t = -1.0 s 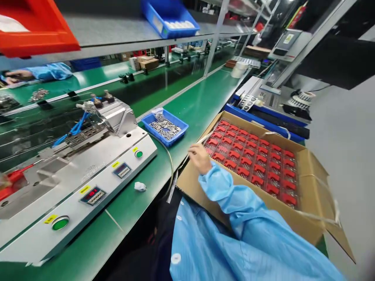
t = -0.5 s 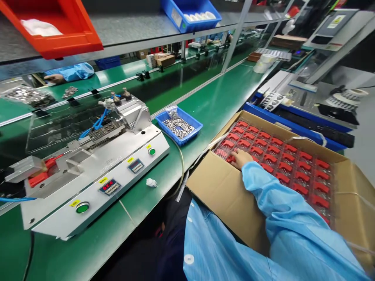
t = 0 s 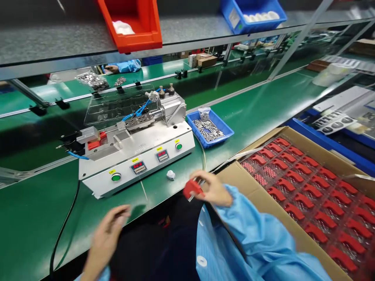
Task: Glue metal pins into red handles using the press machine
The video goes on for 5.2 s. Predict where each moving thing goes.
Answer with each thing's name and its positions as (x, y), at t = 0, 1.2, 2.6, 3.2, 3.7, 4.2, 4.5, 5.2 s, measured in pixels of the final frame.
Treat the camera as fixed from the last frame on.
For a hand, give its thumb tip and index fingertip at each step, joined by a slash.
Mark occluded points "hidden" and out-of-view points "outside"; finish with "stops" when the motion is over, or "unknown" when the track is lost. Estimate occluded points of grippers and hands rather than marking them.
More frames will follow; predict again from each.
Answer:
white glue bottle: (171, 175) (168, 181) (160, 186) (163, 173) stops
red plastic handle: (192, 188) (134, 199) (133, 201) (131, 203) (121, 218) (115, 214) (117, 197) (119, 193)
small metal pin: hidden hidden hidden hidden hidden (207, 122) (154, 117) (113, 116)
left hand: (122, 215)/(124, 209) (132, 202)/(134, 201) (131, 203)/(133, 203) (130, 204)/(129, 195) (124, 213)/(122, 208) (116, 211)/(115, 207) (119, 193)/(116, 191) (120, 194)/(119, 188)
right hand: (189, 192)/(190, 181) (159, 184)/(162, 182) (155, 187)/(160, 188) (163, 176)/(166, 171) (190, 145)/(187, 143) (201, 121)/(203, 121) (153, 121)/(153, 117) (113, 114)/(110, 115)

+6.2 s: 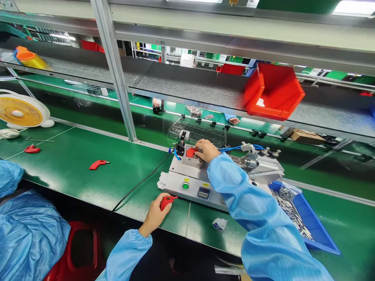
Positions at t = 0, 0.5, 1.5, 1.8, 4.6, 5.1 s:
red plastic handle: (192, 151) (210, 152) (107, 170) stops
red plastic handle: (166, 201) (167, 201) (193, 152) (189, 157) stops
left hand: (169, 203)/(170, 198) (169, 199)/(171, 196) (191, 160)/(190, 162) (180, 189)/(184, 187) unknown
right hand: (194, 151)/(193, 151) (210, 152)/(210, 152) (221, 183)/(218, 175) (244, 202)/(244, 192) (254, 226)/(256, 213) outside

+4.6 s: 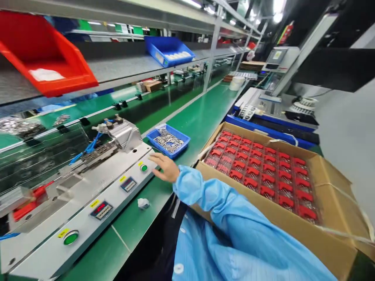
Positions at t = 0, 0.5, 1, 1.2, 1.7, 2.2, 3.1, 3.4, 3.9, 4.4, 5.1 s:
white glue bottle: (144, 204) (144, 204) (144, 204) (144, 204) (144, 204) (133, 201) (127, 199) (123, 204) (122, 205) (118, 206) (142, 199)
red plastic handle: hidden hidden (218, 142) (189, 157) (102, 268) (105, 265) (104, 259) (102, 260) (102, 260) (102, 260) (99, 257)
right hand: (153, 167)/(148, 158) (215, 151)/(217, 149) (213, 143)/(213, 148) (182, 161)/(184, 167) (134, 211)/(135, 202) (128, 205)/(131, 204) (119, 197)/(128, 198) (115, 205)/(126, 203) (117, 206)/(127, 203) (117, 203)/(125, 201) (144, 205)/(139, 196)

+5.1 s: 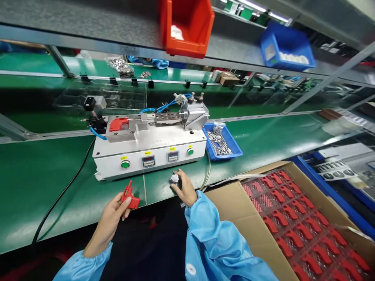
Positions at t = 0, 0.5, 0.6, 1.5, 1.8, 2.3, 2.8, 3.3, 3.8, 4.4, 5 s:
red plastic handle: (118, 123) (118, 123) (118, 123) (118, 123) (118, 123) (118, 123) (118, 123) (118, 123) (120, 118) (118, 88) (153, 134)
red plastic handle: (130, 197) (117, 212) (115, 213) (112, 215) (109, 216) (110, 211) (112, 213) (115, 209) (116, 205) (116, 192) (124, 111)
small metal pin: hidden hidden hidden hidden (218, 125) (150, 122) hidden hidden hidden hidden hidden
left hand: (131, 196)/(133, 196) (122, 206)/(120, 199) (120, 207)/(119, 200) (117, 209)/(118, 203) (114, 209)/(115, 204) (118, 204)/(120, 197) (119, 205)/(125, 196) (122, 202)/(126, 193) (122, 198)/(121, 193) (120, 189)/(120, 184) (119, 114)/(120, 113)
right hand: (171, 184)/(172, 175) (214, 139)/(215, 139) (211, 141)/(213, 138) unknown

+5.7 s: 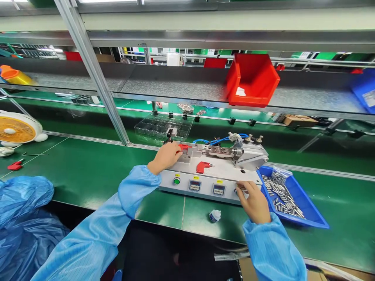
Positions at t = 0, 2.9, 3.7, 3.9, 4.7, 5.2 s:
white glue bottle: (214, 215) (214, 215) (214, 215) (214, 217) (201, 220) (200, 219)
left hand: (179, 153)/(178, 155) (167, 203)/(167, 200) (166, 215)/(171, 221) (169, 213)/(174, 216) (174, 214)/(180, 220) (174, 215)/(180, 221)

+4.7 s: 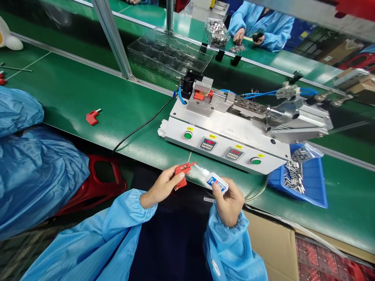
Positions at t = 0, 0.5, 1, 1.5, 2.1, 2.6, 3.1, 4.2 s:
white glue bottle: (216, 182) (215, 181) (225, 175) (225, 179) (225, 183) stops
red plastic handle: (182, 174) (181, 174) (180, 173) (176, 173) (155, 171) (160, 170) (156, 170) (168, 153)
left hand: (186, 170)/(190, 174) (185, 171)/(189, 175) (184, 170)/(186, 172) (180, 173)/(177, 172) (163, 170)/(159, 164) (167, 171)/(163, 164) (162, 169)/(160, 162) (172, 152)/(173, 150)
right hand: (212, 180)/(211, 181) (212, 180)/(212, 181) (225, 178)/(219, 175) (216, 177)/(219, 173) (236, 193)/(242, 183) unknown

